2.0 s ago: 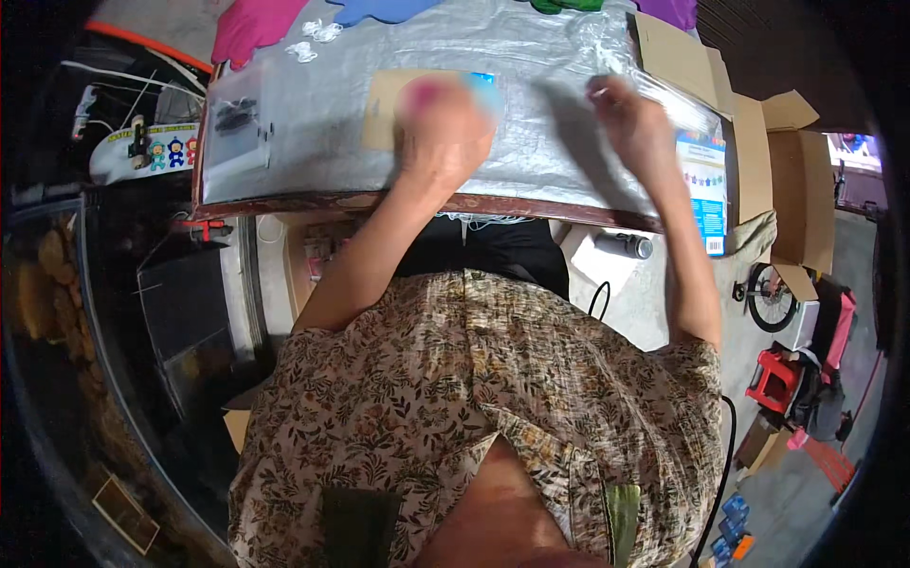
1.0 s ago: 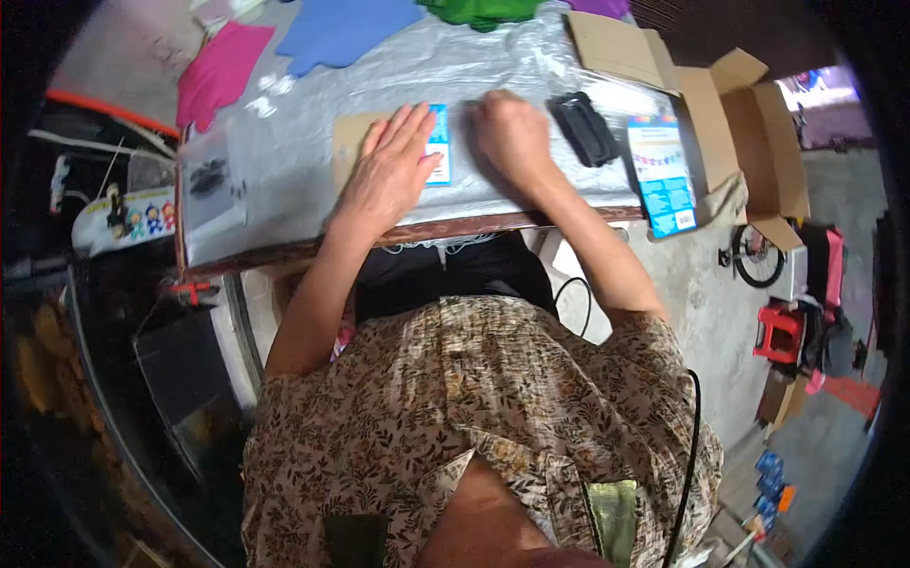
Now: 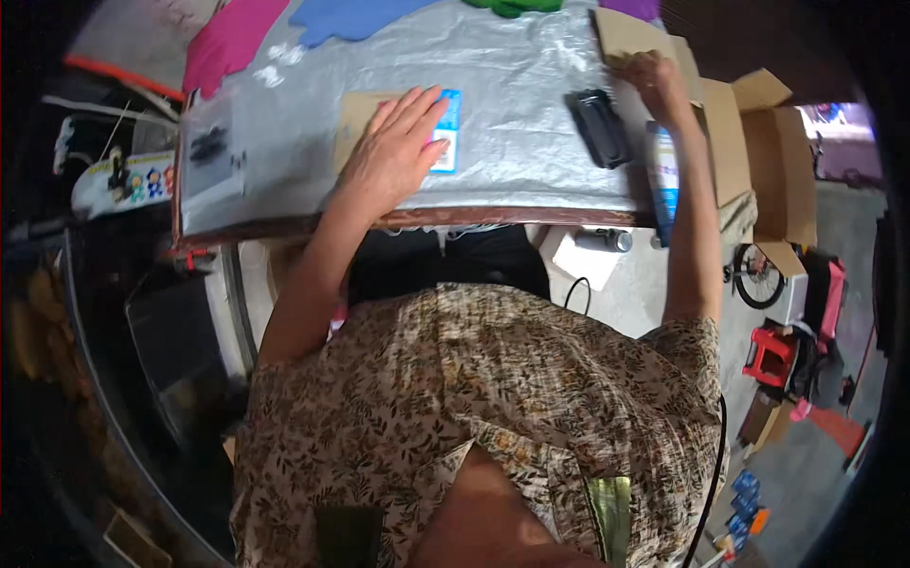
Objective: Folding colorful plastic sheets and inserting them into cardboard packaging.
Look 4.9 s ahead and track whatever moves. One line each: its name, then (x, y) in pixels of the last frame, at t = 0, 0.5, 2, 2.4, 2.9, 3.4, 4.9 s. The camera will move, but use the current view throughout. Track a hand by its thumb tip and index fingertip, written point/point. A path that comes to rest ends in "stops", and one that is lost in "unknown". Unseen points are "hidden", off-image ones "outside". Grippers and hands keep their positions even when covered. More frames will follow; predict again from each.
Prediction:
cardboard package with pink sheets and blue label: (398, 132) (398, 132) (399, 138) (397, 131) (424, 75) (434, 136) (438, 124)
left hand: (445, 144)/(442, 103) (436, 151)/(432, 113) (432, 107)/(415, 88) (418, 78)/(406, 85) (388, 36)/(398, 39) (397, 65)/(423, 62) (414, 57)/(439, 54)
right hand: (631, 74)/(630, 67) (504, 119)/(495, 103) (620, 54)/(618, 46) (627, 66)/(627, 58) (472, 41)/(464, 62) (497, 116)/(496, 128) (728, 308)/(736, 294)

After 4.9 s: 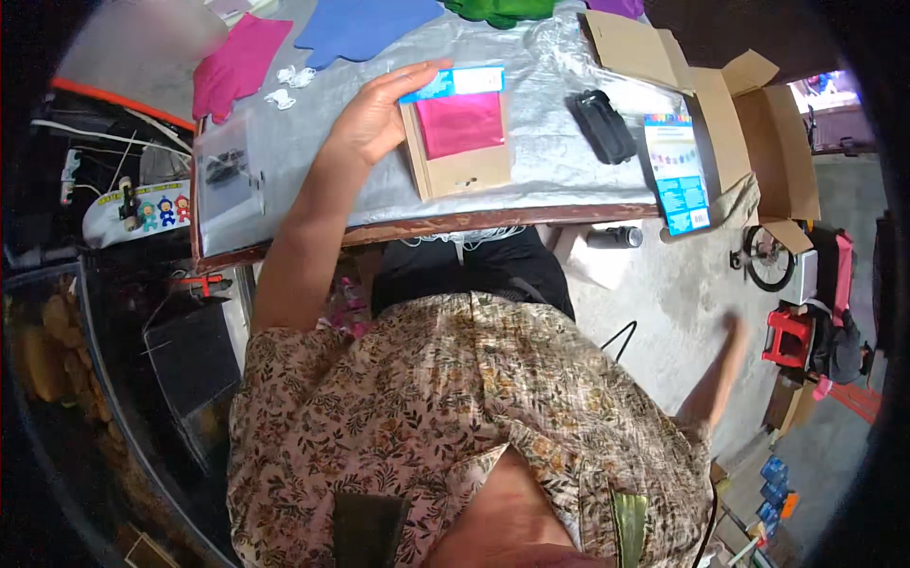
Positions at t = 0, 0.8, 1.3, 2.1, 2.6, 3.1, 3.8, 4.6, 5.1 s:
cardboard package with pink sheets and blue label: (459, 131) (458, 156) (459, 160) (453, 159) (440, 138) (299, 352) hidden hidden hidden
left hand: (432, 70)/(454, 67) (441, 109)/(448, 101) (413, 133)/(439, 117) (395, 144)/(422, 123) (411, 106)/(394, 95) (316, 371)/(310, 365) (247, 354)/(249, 353) (269, 74)/(255, 74) (254, 74)/(253, 77)
right hand: (747, 302)/(753, 287) (481, 108)/(477, 89) (488, 121)/(474, 109) (466, 145)/(453, 110) (527, 160)/(522, 129) (530, 159)/(522, 130) (537, 167)/(530, 142) (539, 171)/(534, 148) (462, 118)/(433, 90)

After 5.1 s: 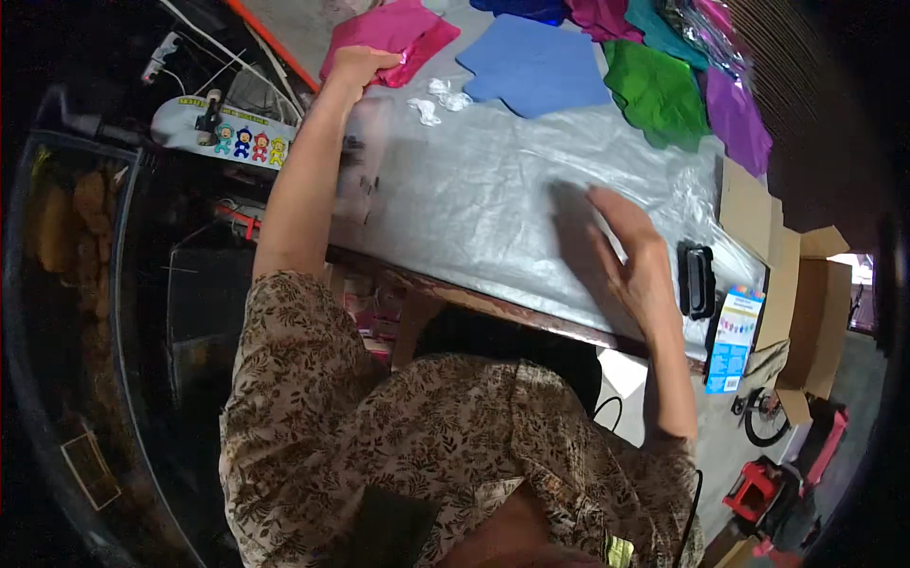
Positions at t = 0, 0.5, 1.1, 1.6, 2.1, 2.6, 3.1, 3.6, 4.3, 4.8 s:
pink foil sheet: (391, 40) (391, 38) (400, 40) (252, 5) (490, 33) (579, 213) (570, 201) stops
light blue foil sheet: (535, 67) (535, 67) (535, 67) (535, 67) (535, 67) (535, 67) (535, 67) (539, 62) (571, 135) (591, 198)
left hand: (398, 56)/(394, 57) (411, 56)/(400, 51) (396, 47)/(396, 43) outside (583, 80)/(591, 71) (534, 251)/(542, 241) (557, 106)/(554, 93) (553, 85)/(544, 89) outside (560, 249)/(580, 231)
right hand: (601, 229)/(591, 192) (440, 68)/(424, 39) (414, 80)/(417, 60) (409, 82)/(413, 58) (690, 73)/(686, 50) (596, 241)/(591, 199) unknown

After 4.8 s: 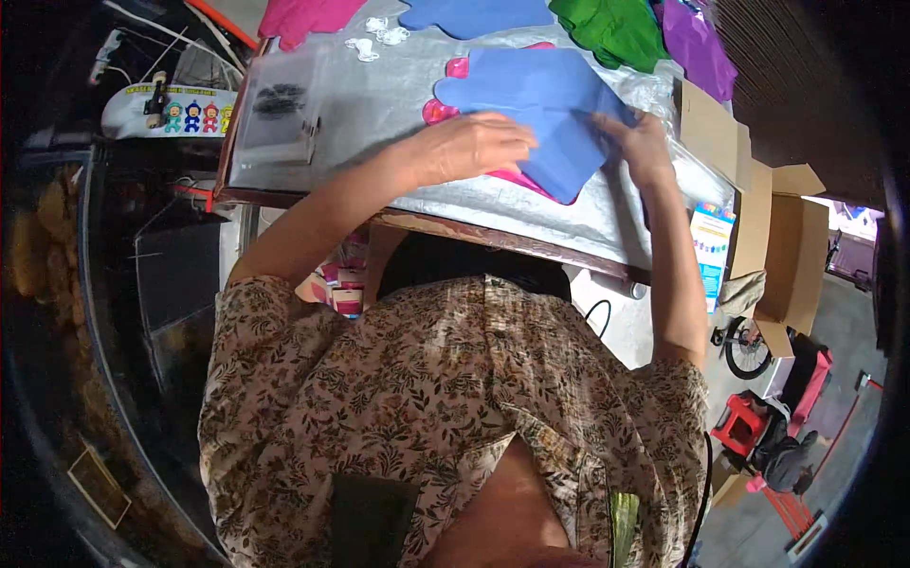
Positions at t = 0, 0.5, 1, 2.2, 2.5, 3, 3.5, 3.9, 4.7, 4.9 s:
light blue foil sheet: (540, 116) (522, 123) (509, 121) (510, 129) (510, 129) (510, 129) (510, 129) (510, 129) hidden hidden
green foil sheet: (609, 28) (609, 28) (609, 28) (612, 25) (612, 18) (580, 53) (541, 100) (537, 117) (506, 146) (506, 146)
left hand: (511, 167)/(531, 148) (440, 118)/(450, 78) (471, 90)/(478, 67) (611, 28)/(603, 28) (623, 25)/(617, 13) outside (497, 159)/(513, 141) (476, 161)/(484, 129) (699, 77)/(700, 72) (691, 80)/(691, 76)
right hand: (597, 108)/(594, 113) (588, 125)/(586, 119) (578, 126)/(602, 101) (642, 80)/(628, 58) (605, 59)/(600, 43) (608, 37)/(616, 22) (613, 96)/(604, 111) (599, 141)/(598, 153) (700, 148)/(709, 121) (694, 152)/(702, 127)

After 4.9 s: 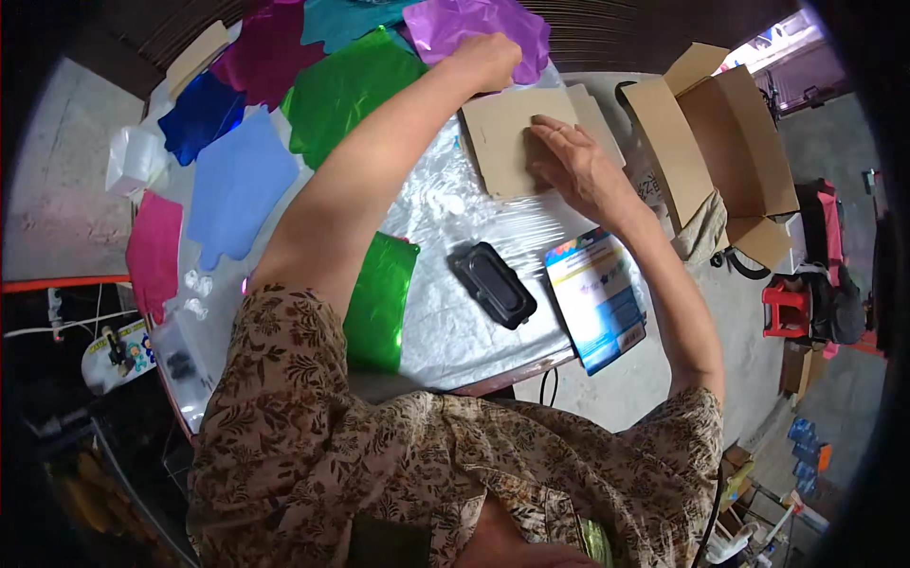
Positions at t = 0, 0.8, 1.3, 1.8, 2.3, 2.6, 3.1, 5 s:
purple foil sheet: (481, 31) (486, 32) (406, 21) (322, 203) (379, 238) (372, 249) (341, 280) (313, 204)
left hand: (507, 73)/(506, 67) (510, 62)/(492, 58) outside (281, 276)/(290, 266) (297, 304)/(279, 291) (311, 281)/(293, 286) (252, 257)/(235, 257) (111, 98)/(118, 86)
right hand: (542, 165)/(536, 128) (546, 69)/(537, 53) (486, 71)/(503, 57) (457, 74)/(421, 110) (452, 230)/(451, 229) (455, 231)/(453, 229) (381, 303)/(370, 247) (223, 86)/(232, 108)

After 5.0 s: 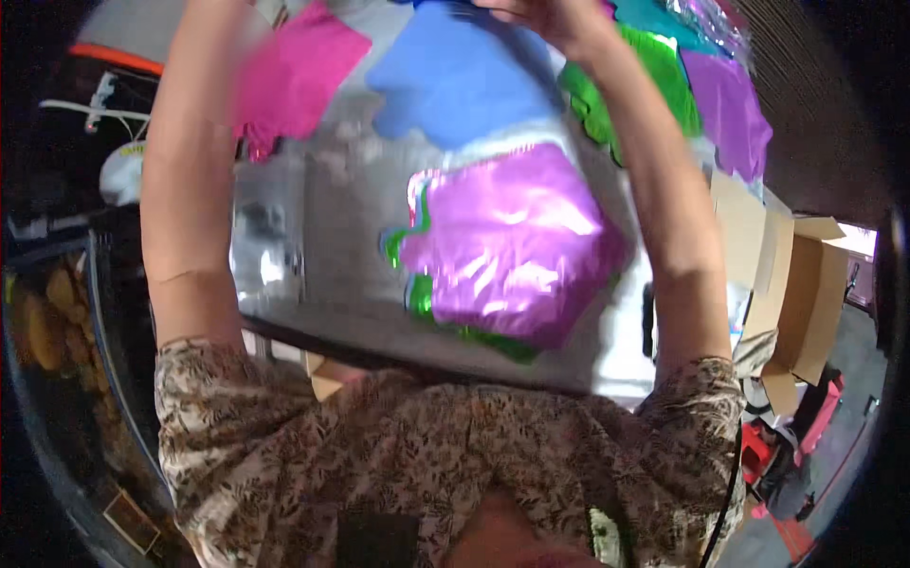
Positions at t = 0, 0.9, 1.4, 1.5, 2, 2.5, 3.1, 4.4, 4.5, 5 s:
magenta foil sheet: outside outside outside outside outside outside (692, 56) (515, 265) (525, 265) (536, 255)
left hand: outside (436, 277)/(450, 269) (482, 163)/(499, 153) (528, 62)/(541, 52) outside outside (540, 37)/(563, 24) (636, 35)/(638, 30) (645, 27)/(647, 24) (635, 23)/(633, 16)
right hand: outside (591, 289)/(594, 298) (519, 315)/(515, 265) (519, 323)/(512, 269) (611, 223)/(606, 168) (609, 100)/(608, 67) (706, 99)/(627, 97) (545, 301)/(559, 249) (552, 307)/(559, 245) (662, 162)/(667, 130)

